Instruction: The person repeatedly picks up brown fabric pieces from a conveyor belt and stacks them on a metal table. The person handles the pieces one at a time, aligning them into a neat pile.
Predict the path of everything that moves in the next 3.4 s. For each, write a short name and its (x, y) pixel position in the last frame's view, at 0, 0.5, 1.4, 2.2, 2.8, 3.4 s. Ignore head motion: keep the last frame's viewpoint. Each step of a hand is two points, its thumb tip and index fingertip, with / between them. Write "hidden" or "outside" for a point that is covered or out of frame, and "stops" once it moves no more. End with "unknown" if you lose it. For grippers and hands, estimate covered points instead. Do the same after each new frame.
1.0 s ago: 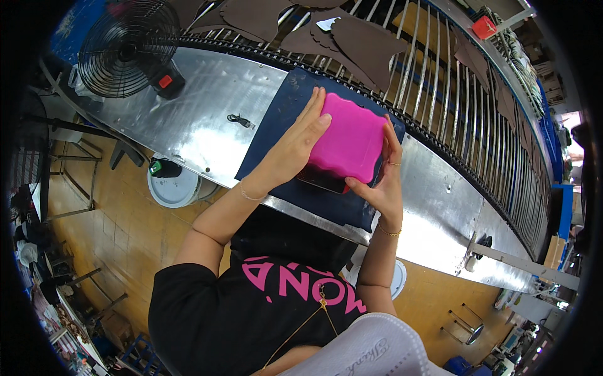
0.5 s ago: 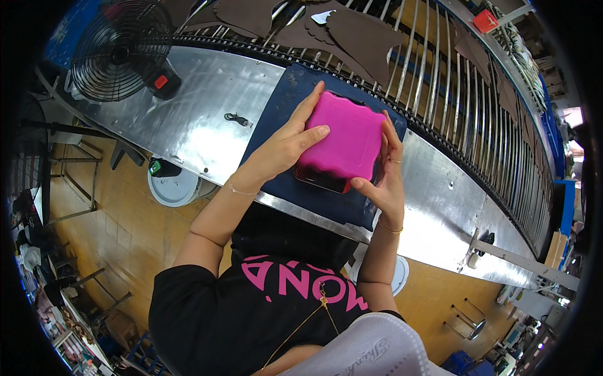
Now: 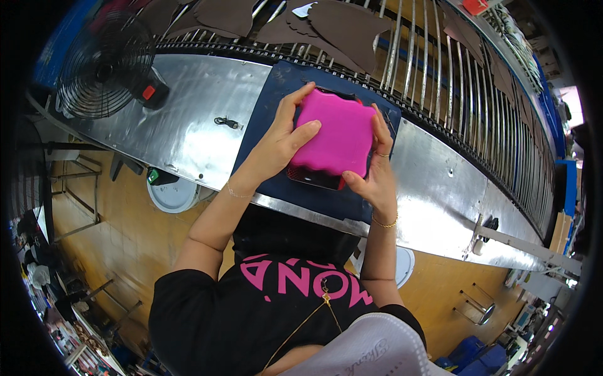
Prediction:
pink wavy-edged plastic box: (334, 133) (328, 130) (326, 132) (312, 128) (317, 130) (317, 130)
small black device: (490, 227) (490, 227) (490, 227) (490, 227) (490, 227) (498, 250)
left hand: (318, 124)/(311, 86) (315, 119)/(306, 84) (320, 119)/(314, 84) (301, 115)/(301, 78) (227, 76)/(213, 64) (220, 84)/(211, 71)
right hand: (339, 176)/(374, 113) (386, 139)/(371, 112) (368, 117)/(367, 99) (348, 114)/(352, 95) (479, 248)/(491, 247) (495, 247)/(487, 254)

